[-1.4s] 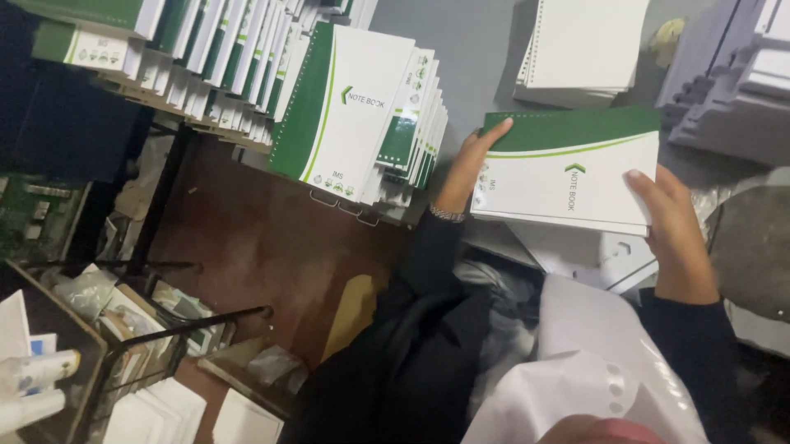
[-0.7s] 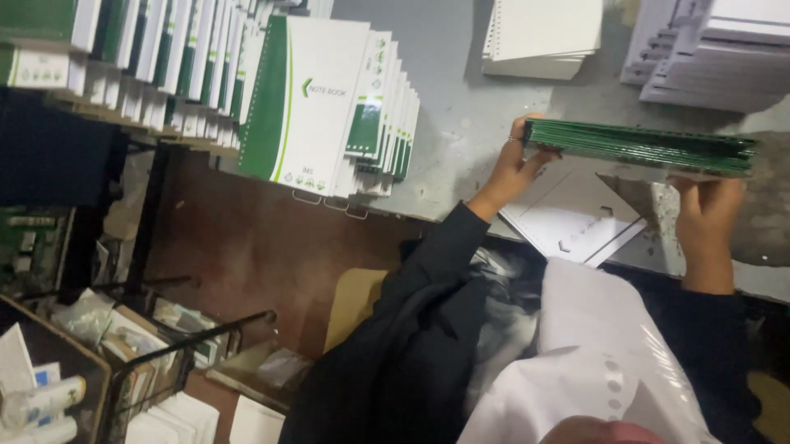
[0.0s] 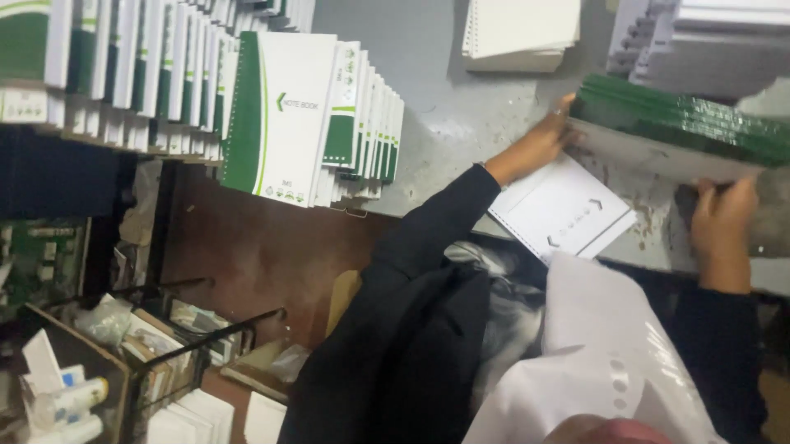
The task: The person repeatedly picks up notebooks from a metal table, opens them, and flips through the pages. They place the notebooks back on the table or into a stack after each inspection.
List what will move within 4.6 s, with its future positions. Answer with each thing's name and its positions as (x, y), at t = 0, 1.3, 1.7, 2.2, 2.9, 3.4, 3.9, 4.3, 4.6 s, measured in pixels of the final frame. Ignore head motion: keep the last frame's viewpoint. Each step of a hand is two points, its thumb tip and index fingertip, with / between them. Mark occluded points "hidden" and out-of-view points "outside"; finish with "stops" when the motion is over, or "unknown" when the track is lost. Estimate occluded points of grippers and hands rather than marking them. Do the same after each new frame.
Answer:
bundle of green and white notebook covers: (679, 133) outside hidden hidden hidden hidden hidden hidden hidden
tall stack of green and white notebooks: (306, 121) (306, 121) (306, 121) (306, 121) (333, 171) (349, 153) (357, 143) (361, 141) (364, 133)
left hand: (578, 134)/(580, 92) outside (401, 214)/(398, 203) (367, 207)/(310, 201) (372, 204)/(308, 200) (381, 184)/(315, 175) (391, 164)/(324, 152) stops
right hand: (703, 178)/(722, 183) (576, 4)/outside (435, 187)/(445, 141) (389, 209)/(401, 164) (384, 202)/(389, 163) (384, 181)/(388, 145) (387, 168)/(385, 134) (406, 166)/(408, 128) (406, 187)/(414, 151)

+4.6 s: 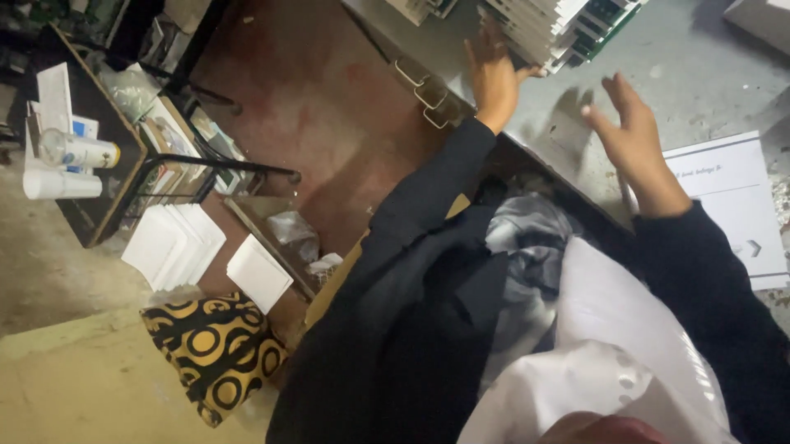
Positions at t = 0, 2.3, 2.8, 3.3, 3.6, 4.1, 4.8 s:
tall stack of green and white notebooks: (558, 25) outside stops
thick stack of white punched pages: (722, 207) (722, 207) (722, 207) (700, 185) (700, 195) (657, 196) (641, 221)
right hand: (587, 113)/(619, 76) (749, 250)/(772, 233) (723, 179)/(740, 162) (716, 224)/(735, 201) (789, 251)/outside (702, 256)/(726, 239) (657, 274)/(672, 254)

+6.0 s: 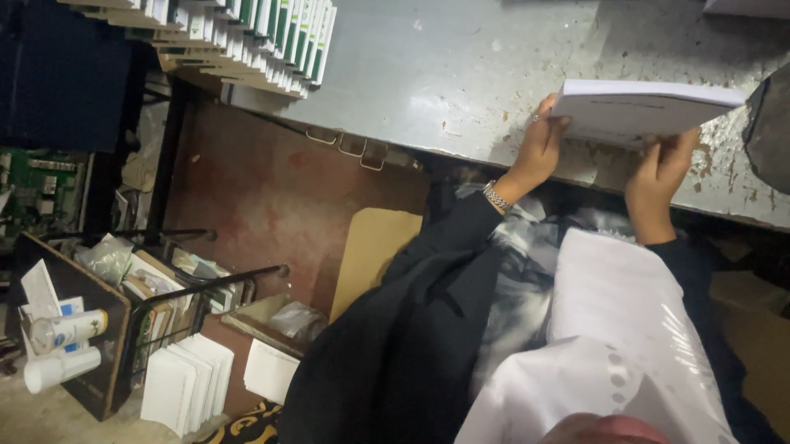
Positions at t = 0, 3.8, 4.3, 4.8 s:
thick stack of white punched pages: (644, 109) (556, 167) (578, 140) (569, 130)
left hand: (565, 118)/(574, 94) (510, 154)/(522, 132) (527, 131)/(526, 100) (511, 135)/(513, 119)
right hand: (657, 139)/(676, 108) (590, 249)/(568, 220) (614, 161)/(612, 139) (687, 188)/(604, 139)

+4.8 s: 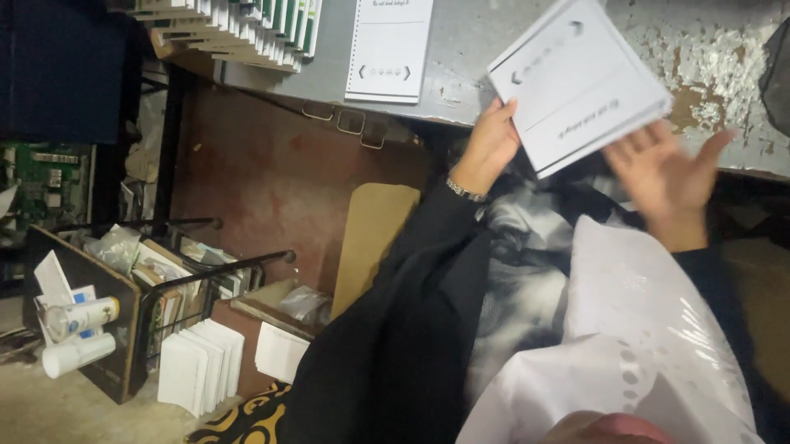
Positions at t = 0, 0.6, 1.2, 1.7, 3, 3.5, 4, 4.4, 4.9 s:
thick stack of white punched pages: (580, 86) (589, 103) (589, 151) (637, 63) (611, 48) (617, 52) (650, 67) (644, 54) (593, 57)
left hand: (518, 98)/(519, 81) (567, 161)/(566, 140) (514, 119)/(554, 114) (563, 75)/(570, 59) (567, 91)/(557, 61) (569, 103)/(559, 71) (567, 101)/(570, 65) (566, 94)/(571, 70) (562, 90)/(558, 82)
right hand: (714, 133)/(620, 89) (628, 134)/(635, 120) (640, 144)/(638, 117) (680, 77)/(691, 56) (620, 105)/(641, 102) (615, 103)/(653, 94) (683, 66)/(700, 46) (668, 65)/(698, 60) (626, 105)/(634, 113)

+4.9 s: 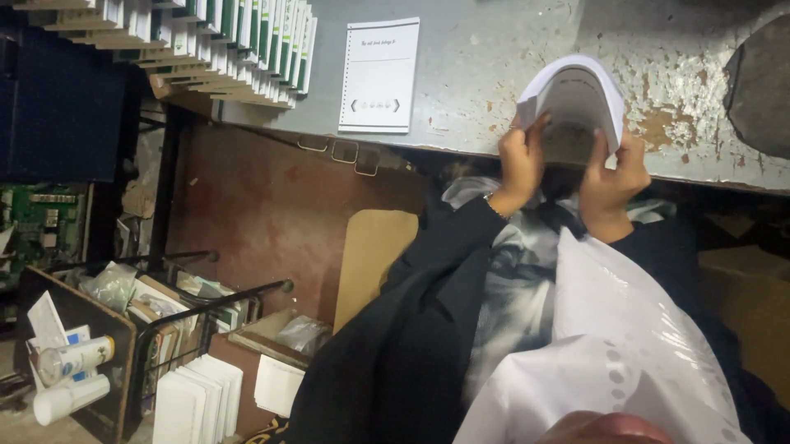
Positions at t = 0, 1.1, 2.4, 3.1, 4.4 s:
thick stack of white punched pages: (573, 89) (620, 119) (616, 115) (625, 108) (607, 108)
left hand: (546, 119)/(542, 112) (591, 107)/(583, 91) (578, 113)/(571, 102) (589, 105)/(585, 59) (621, 98)/(624, 82)
right hand: (607, 132)/(615, 139) (644, 143)/(659, 134) (654, 127)/(669, 104) (645, 134)/(658, 105) (617, 111)/(668, 63)

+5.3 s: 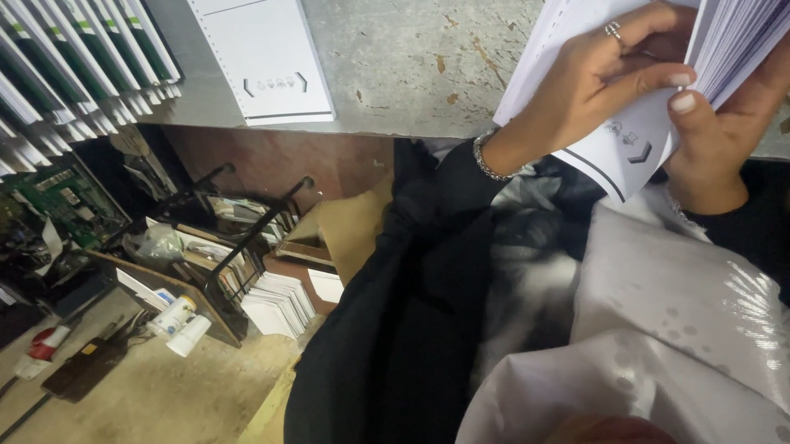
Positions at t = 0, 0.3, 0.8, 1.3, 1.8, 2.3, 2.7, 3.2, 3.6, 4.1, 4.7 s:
left hand: (686, 78)/(705, 30) (685, 78)/(701, 32) (685, 73)/(706, 33) (687, 76)/(704, 49) (691, 79)/(704, 52) (685, 68)/(694, 32) (692, 82)/(706, 38) (688, 76)/(696, 24) (680, 77)/(696, 43) (686, 78)/(699, 44) (689, 84)/(703, 48)
right hand: (682, 95)/(780, 11) (681, 97)/(773, 14) (688, 98)/(776, 11) (689, 95)/(776, 13) (691, 90)/(769, 16) (696, 91)/(771, 8) (687, 87)/(748, 13) (692, 90)/(754, 12) (682, 94)/(764, 10) (684, 94)/(767, 11) (680, 95)/(761, 7)

